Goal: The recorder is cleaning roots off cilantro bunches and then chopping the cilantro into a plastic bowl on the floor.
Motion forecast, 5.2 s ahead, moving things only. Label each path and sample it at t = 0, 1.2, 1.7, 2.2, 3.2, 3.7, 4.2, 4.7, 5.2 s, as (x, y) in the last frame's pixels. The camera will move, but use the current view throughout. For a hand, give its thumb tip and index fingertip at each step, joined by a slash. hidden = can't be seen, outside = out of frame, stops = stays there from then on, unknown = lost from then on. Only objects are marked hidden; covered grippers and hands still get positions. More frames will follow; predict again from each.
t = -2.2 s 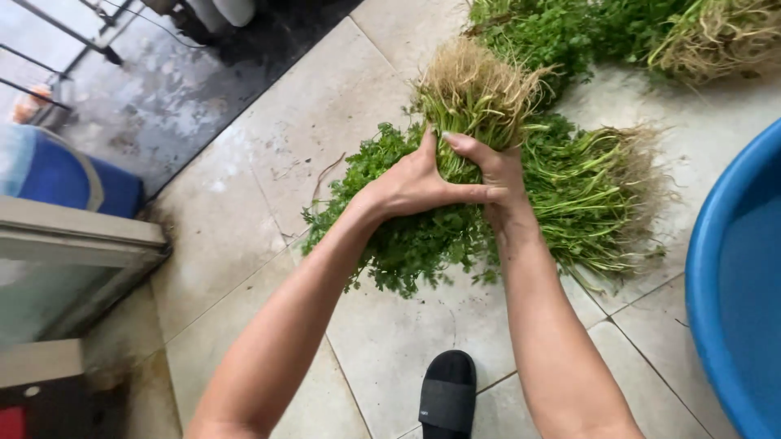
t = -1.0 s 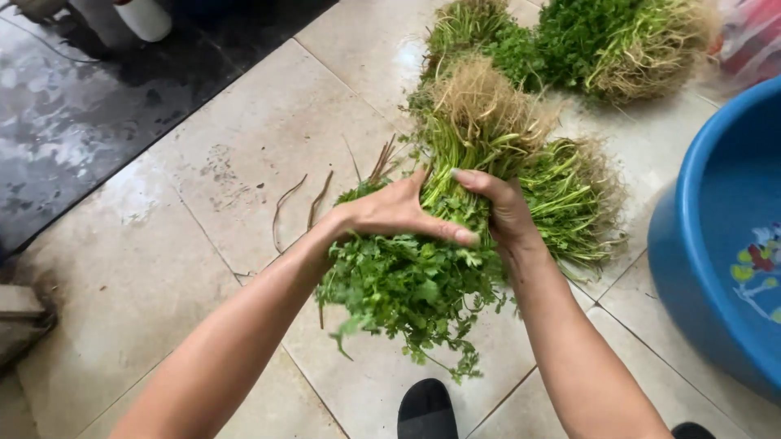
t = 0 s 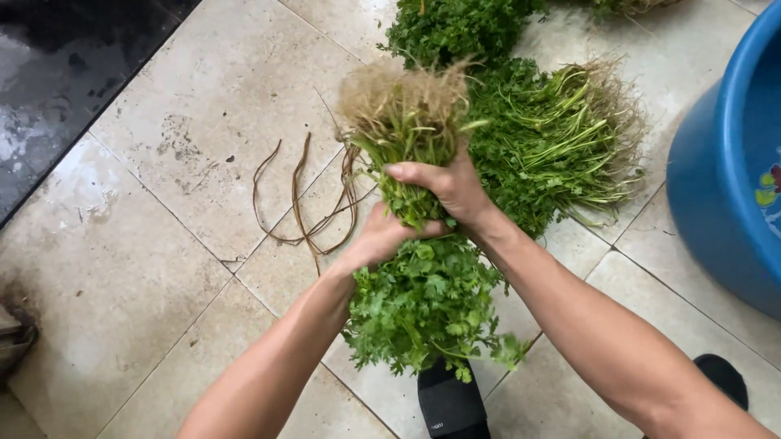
cilantro bunch: (417, 219) (410, 235) (285, 184) (333, 174) (335, 180) (332, 183) (315, 214) (270, 270) (311, 278)
knife with wooden handle: hidden hidden hidden (531, 56) (357, 163) (363, 166) (360, 165) (353, 128) (321, 125)
left hand: (439, 233)/(434, 206) (569, 165)/(569, 170) (296, 178)/(284, 174) (351, 183)/(330, 168) (345, 184)/(330, 176) (351, 187)/(331, 175) (339, 195)/(315, 183) (300, 248)/(278, 221) (342, 278)/(328, 230)
right hand: (397, 167)/(400, 144) outside unknown

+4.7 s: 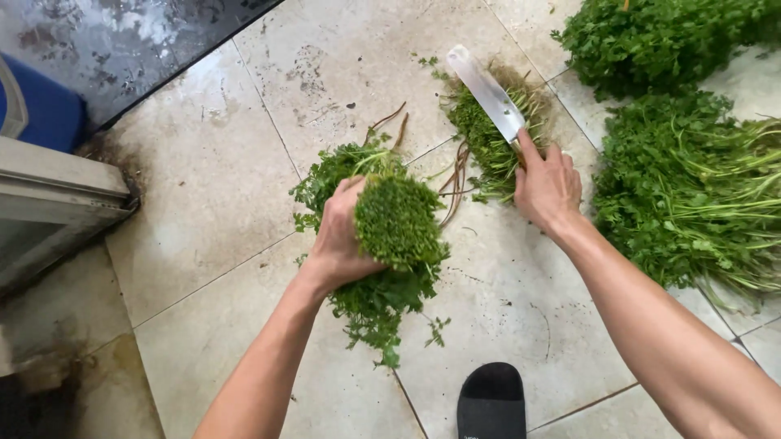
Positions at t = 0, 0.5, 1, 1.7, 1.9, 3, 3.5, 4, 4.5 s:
cilantro bunch: (378, 244) (420, 270) (428, 279) (386, 277) (358, 278) (532, 165) outside outside outside
knife with wooden handle: (500, 112) (513, 115) (513, 115) (513, 115) (499, 97) outside outside outside outside
left hand: (415, 232)/(403, 196) (451, 282)/(458, 228) (445, 294)/(458, 223) (411, 274)/(413, 239) (370, 274)/(370, 246) (600, 185)/(609, 110) outside outside unknown
right hand: (520, 170)/(524, 131) (472, 213)/(445, 189) (488, 223)/(465, 187) (506, 113)/(495, 107) (495, 121)/(498, 105) outside outside outside unknown

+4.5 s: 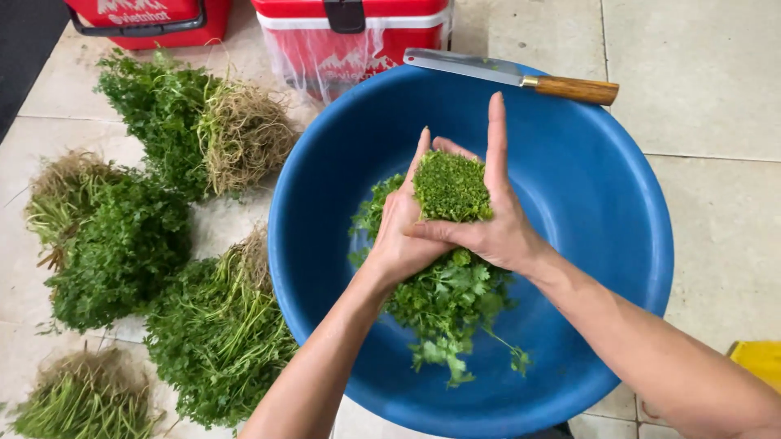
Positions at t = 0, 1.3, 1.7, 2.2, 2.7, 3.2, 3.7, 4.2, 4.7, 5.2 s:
cilantro bunch: (445, 250) (459, 250) (422, 217) (414, 185) (413, 188) (416, 190) (415, 192) (419, 192) (424, 194) (416, 203)
knife with wooden handle: (510, 76) (510, 76) (510, 76) (514, 67) (455, 161) (456, 177) (448, 176) (451, 194) (452, 198) (450, 204)
left hand: (468, 221)/(435, 141) (470, 253)/(469, 214) (421, 211)/(422, 200) (424, 188)/(407, 177) (417, 185)/(413, 177) (420, 187)/(415, 179) (423, 193)/(416, 181) (424, 194)/(415, 183) (427, 194)/(414, 187) (410, 199)/(404, 195)
right hand: (416, 232)/(494, 101) (441, 190)/(481, 117) (436, 156)/(459, 116) (533, 92)/(530, 64) (466, 197)/(470, 180) (468, 213)/(470, 195) (461, 213)/(460, 199) (458, 224)/(457, 206) (460, 234)/(458, 217) (457, 240)/(457, 224)

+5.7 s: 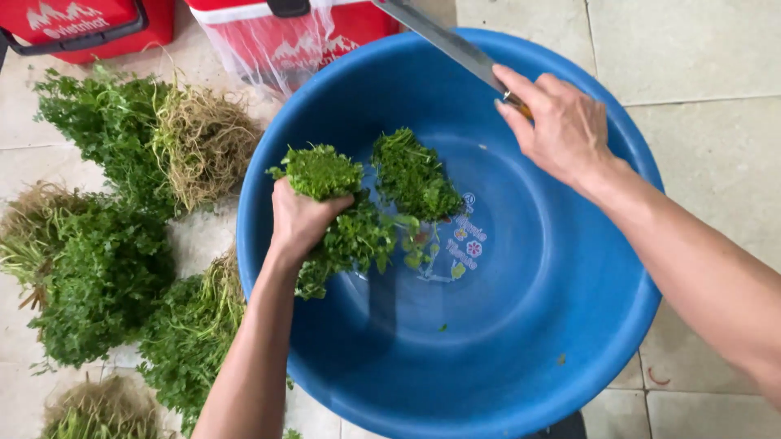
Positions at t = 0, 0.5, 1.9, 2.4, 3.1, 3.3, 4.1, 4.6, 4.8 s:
cilantro bunch: (338, 213) (359, 225) (410, 233) (405, 210) (407, 173) (412, 174) (407, 180) (409, 183) (405, 186)
knife with wooden handle: (473, 61) (455, 71) (473, 70) (473, 70) (467, 65) (430, 124) (419, 177) (429, 191) (425, 191)
left hand: (351, 197)/(339, 172) (368, 217)/(360, 188) (434, 248)/(426, 211) (421, 216)/(427, 214) (409, 182)/(396, 174) (411, 185)/(397, 177) (411, 197)/(396, 188) stops
right hand: (497, 114)/(492, 80) (484, 104)/(471, 70) (374, 210)/(374, 138) (383, 180)/(385, 129) (499, 97)/(496, 63) (463, 178)/(465, 153) (445, 217)/(446, 198) (446, 222)/(444, 205) (443, 224)/(442, 209)

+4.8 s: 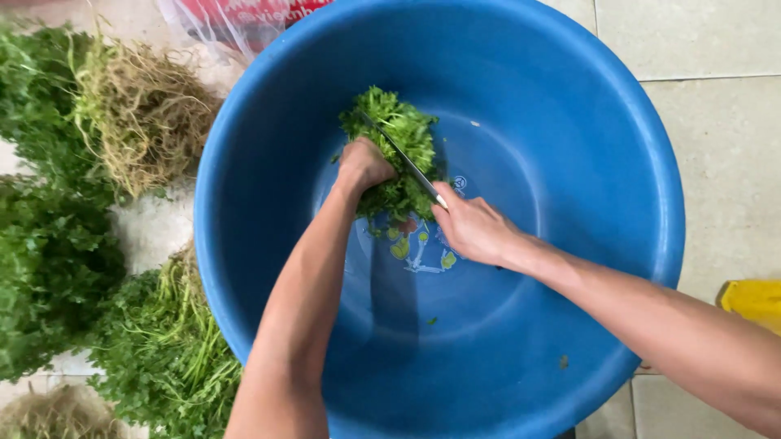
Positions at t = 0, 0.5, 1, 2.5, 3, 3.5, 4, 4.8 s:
cilantro bunch: (390, 159) (328, 161) (350, 185) (430, 196) (421, 146) stops
knife with wooden handle: (421, 178) (443, 172) (466, 0) (494, 1) (494, 1) (483, 8) (425, 156) (432, 181)
left hand: (393, 173)/(376, 163) (350, 153)/(333, 141) (369, 187)/(362, 161) (452, 220)/(456, 207) (448, 170)/(425, 180) (403, 168)/(398, 164) (404, 173)/(389, 168) (404, 176)/(393, 169)
right hand: (439, 213)/(437, 192) (462, 207)/(458, 180) (499, 45)/(485, 9) (412, 157)/(424, 152) (410, 109)/(419, 111) (513, 25)/outside (451, 198)/(452, 171) (457, 219)/(455, 195)

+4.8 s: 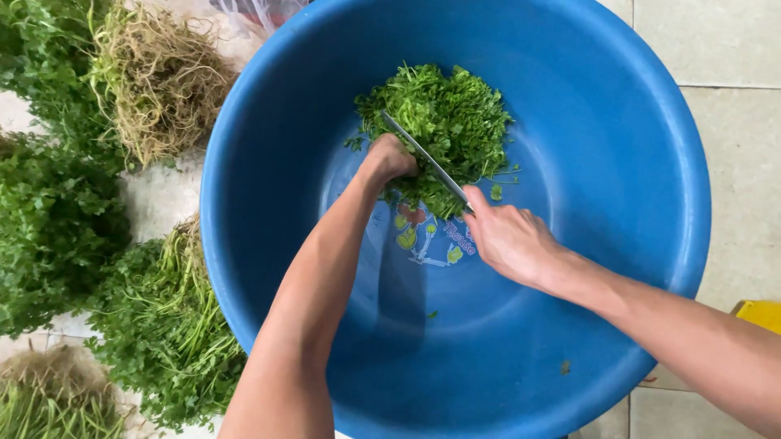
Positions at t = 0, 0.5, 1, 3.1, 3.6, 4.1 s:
cilantro bunch: (430, 137) (431, 136) (421, 187) stops
knife with wooden handle: (445, 178) (444, 179) (483, 161) hidden hidden hidden
cilantro bunch: (165, 323) (165, 323) (165, 323) (165, 323) (165, 323) (196, 362)
left hand: (414, 171)/(403, 163) (406, 164)/(397, 156) (335, 138)/(321, 141) (98, 355)/(99, 332) (118, 316)/(129, 292) (164, 319)/(147, 304)
right hand: (467, 219)/(467, 194) (465, 215)/(466, 195) (509, 197)/(504, 164) unknown

